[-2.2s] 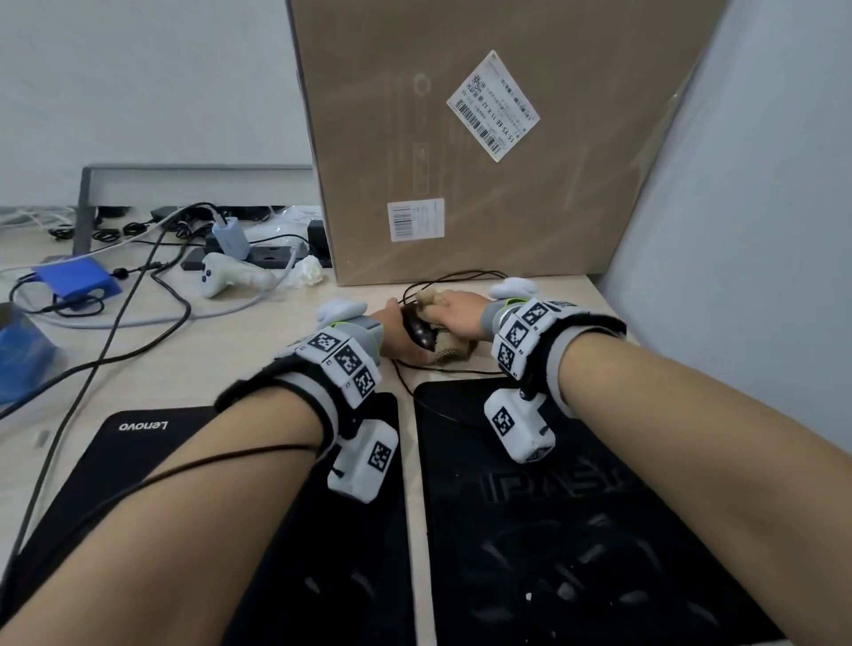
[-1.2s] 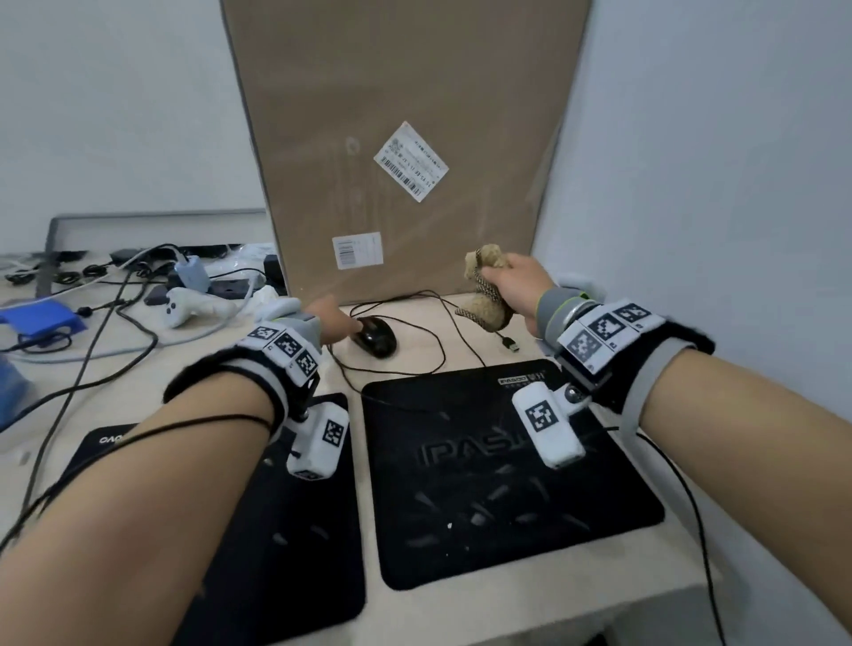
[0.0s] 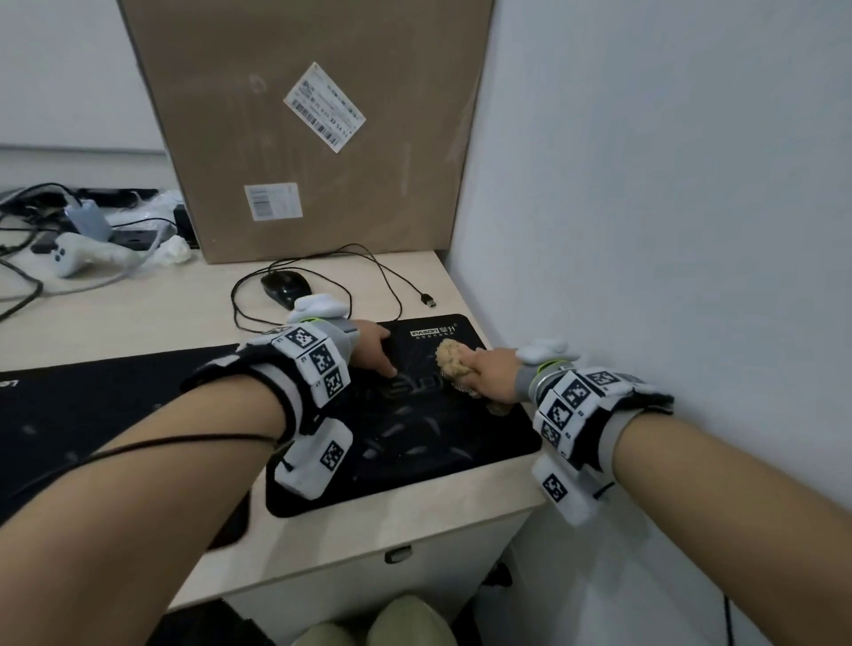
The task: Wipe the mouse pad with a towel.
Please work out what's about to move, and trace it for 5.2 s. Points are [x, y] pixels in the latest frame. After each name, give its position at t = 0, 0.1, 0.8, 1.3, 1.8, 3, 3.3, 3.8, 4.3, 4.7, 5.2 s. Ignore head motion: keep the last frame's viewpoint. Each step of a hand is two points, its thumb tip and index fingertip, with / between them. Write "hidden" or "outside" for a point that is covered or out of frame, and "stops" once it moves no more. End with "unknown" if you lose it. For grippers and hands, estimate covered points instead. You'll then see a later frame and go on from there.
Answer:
tan towel: [457, 361] [453, 339] [452, 391] [325, 449] [355, 430] [380, 356] [435, 366] [257, 370] [462, 328] [268, 434] [487, 412]
left hand: [397, 371]/[386, 328] [380, 357]/[370, 317] [358, 366]/[345, 333] [311, 389]/[309, 344] [275, 406]/[293, 352] [244, 393]/[270, 356] [263, 375]/[279, 342] [264, 316]/[281, 308] [287, 350]/[298, 328] [264, 379]/[285, 354] [266, 410]/[281, 381]
right hand: [461, 372]/[459, 350] [457, 349]/[457, 330] [467, 416]/[455, 369] [343, 470]/[320, 426] [367, 450]/[347, 409] [389, 383]/[380, 369] [433, 386]/[437, 347] [267, 377]/[256, 348] [458, 343]/[465, 316] [283, 449]/[264, 404] [484, 434]/[480, 395]

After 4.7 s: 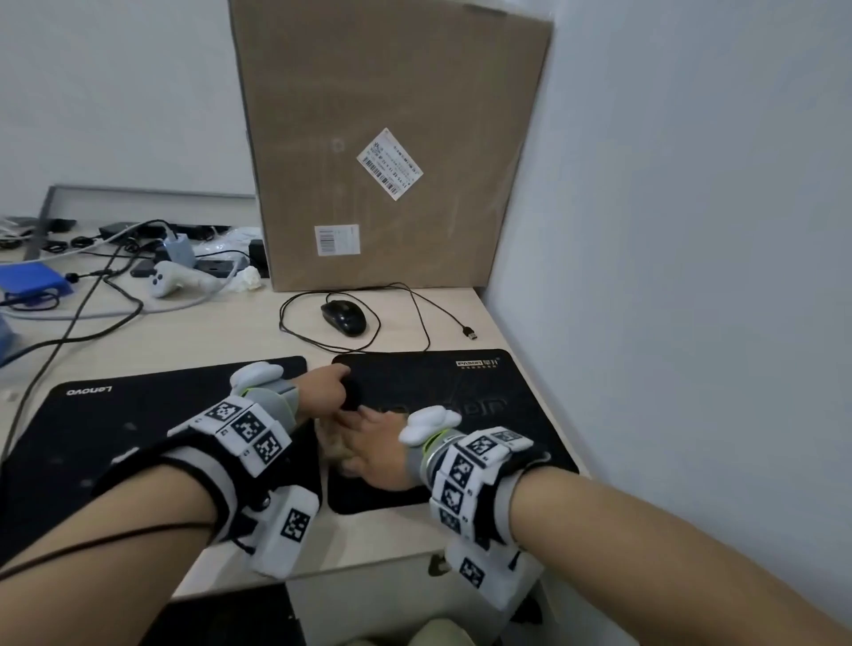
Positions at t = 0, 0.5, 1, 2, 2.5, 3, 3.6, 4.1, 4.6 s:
tan towel: [333, 445] [531, 439] [335, 495] [486, 463] [547, 450] [569, 439] [347, 430] [265, 417] [258, 416]
black IPASON mouse pad: [442, 416] [442, 416] [442, 416] [439, 420] [438, 422] [458, 425] [475, 417] stops
left hand: [328, 396]/[344, 375] [331, 423]/[341, 399] [328, 432]/[338, 415] unknown
right hand: [347, 460]/[330, 418] [528, 460]/[523, 423] [352, 518]/[335, 464] unknown

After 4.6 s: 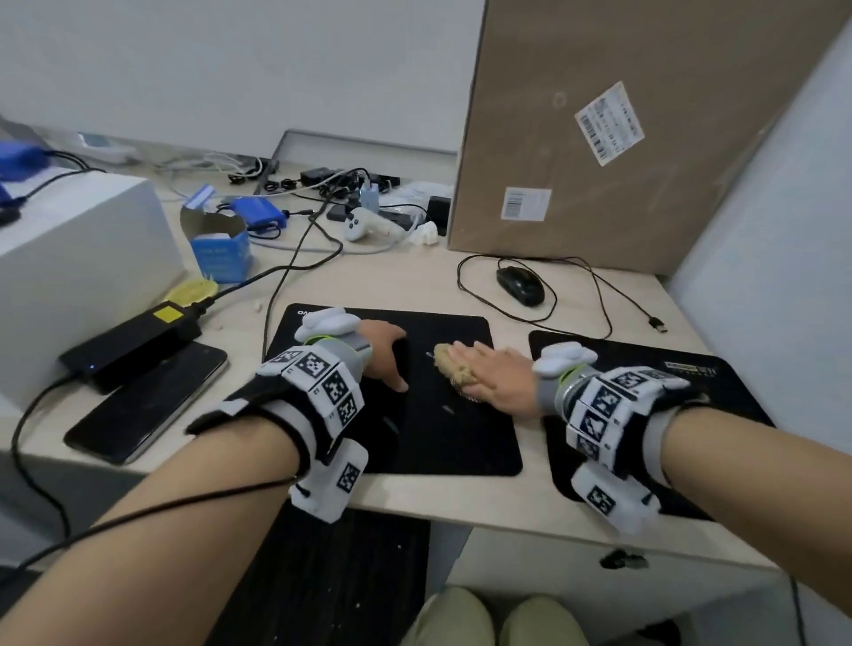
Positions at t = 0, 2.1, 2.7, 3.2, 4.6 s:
tan towel: [454, 368] [497, 418] [525, 407] [453, 424] [368, 330]
black Lenovo mouse pad: [393, 389] [370, 394] [399, 400] [380, 398] [380, 398]
left hand: [406, 387]/[401, 328] [280, 372]/[279, 349] [292, 374]/[299, 340] [284, 383]/[304, 338] [279, 382]/[303, 334]
right hand: [464, 387]/[450, 344] [489, 394]/[500, 382] [528, 382]/[535, 360] [418, 452]/[395, 408] [356, 331]/[356, 302]

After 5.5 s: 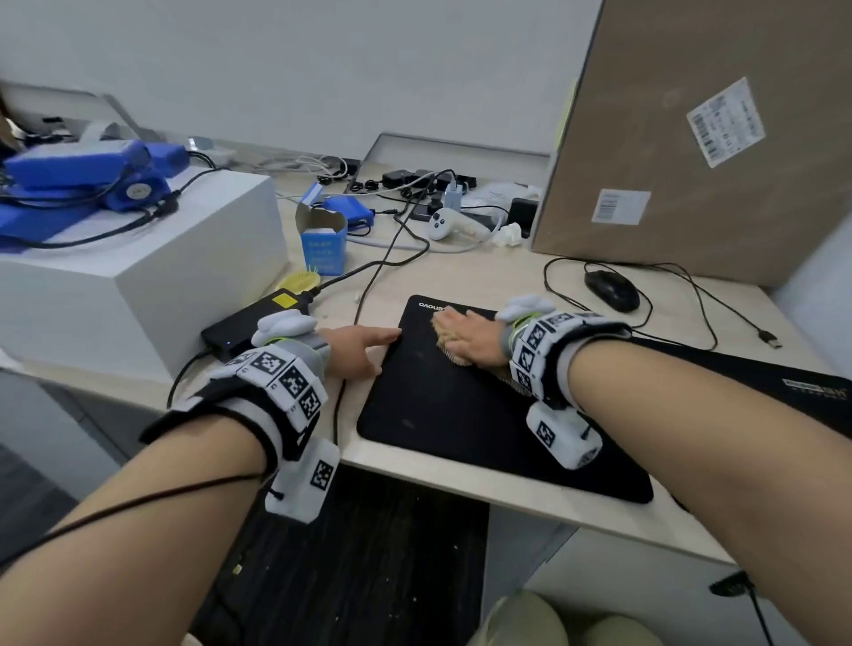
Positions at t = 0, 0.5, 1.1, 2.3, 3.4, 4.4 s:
tan towel: [455, 346] [422, 434] [439, 445] [423, 354] [616, 402] [640, 323]
left hand: [373, 368]/[398, 327] [380, 367]/[398, 326] [375, 370]/[397, 329] [386, 367]/[396, 324] [388, 370]/[396, 329] [643, 303]/[636, 310]
right hand: [449, 343]/[440, 315] [421, 437]/[391, 392] [433, 444]/[395, 404] [419, 348]/[406, 318] [629, 411]/[607, 398] [699, 257]/[682, 240]

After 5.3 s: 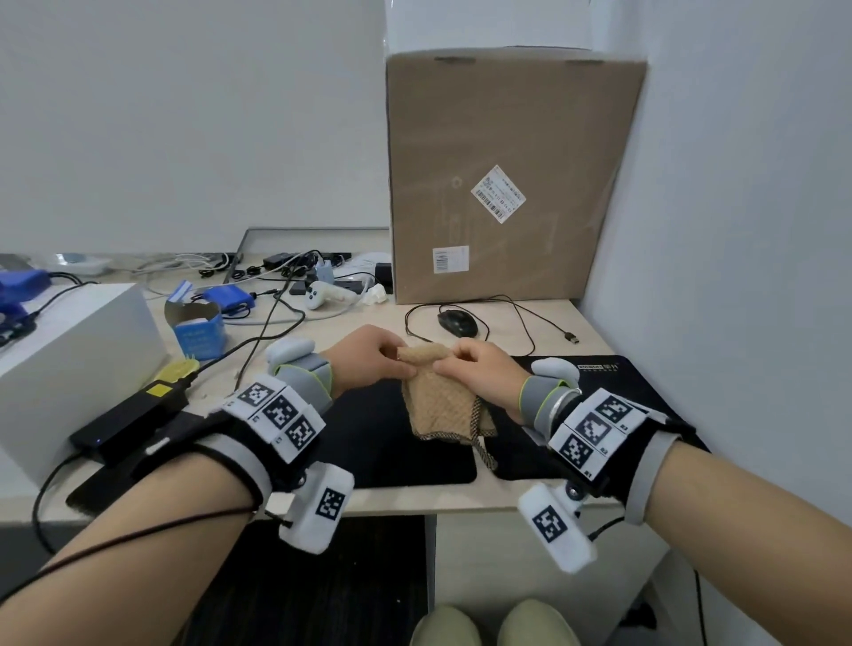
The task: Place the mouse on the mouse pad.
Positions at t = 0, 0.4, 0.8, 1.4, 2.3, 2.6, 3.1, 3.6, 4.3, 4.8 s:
tan towel: [442, 397] [403, 367] [361, 302] [353, 338] [345, 335] stops
black wired mouse: [458, 322] [458, 322] [458, 322] [458, 322] [463, 320] [494, 298] [590, 377] [577, 390] [562, 385] [568, 385]
left hand: [417, 371]/[415, 368] [381, 329]/[388, 335] [332, 291]/[335, 289] [342, 339]/[332, 345] [461, 304]/[466, 306] [495, 282]/[502, 286] [592, 361]/[598, 378] [576, 372]/[586, 386] [554, 385]/[560, 379] [570, 389]/[583, 392]
right hand: [431, 363]/[446, 371] [414, 370]/[419, 366] [382, 303]/[375, 299] [366, 353]/[358, 351] [468, 307]/[466, 305] [504, 292]/[497, 290] [601, 379]/[587, 374] [600, 407]/[579, 390] [589, 405]/[580, 380] [603, 404]/[590, 392]

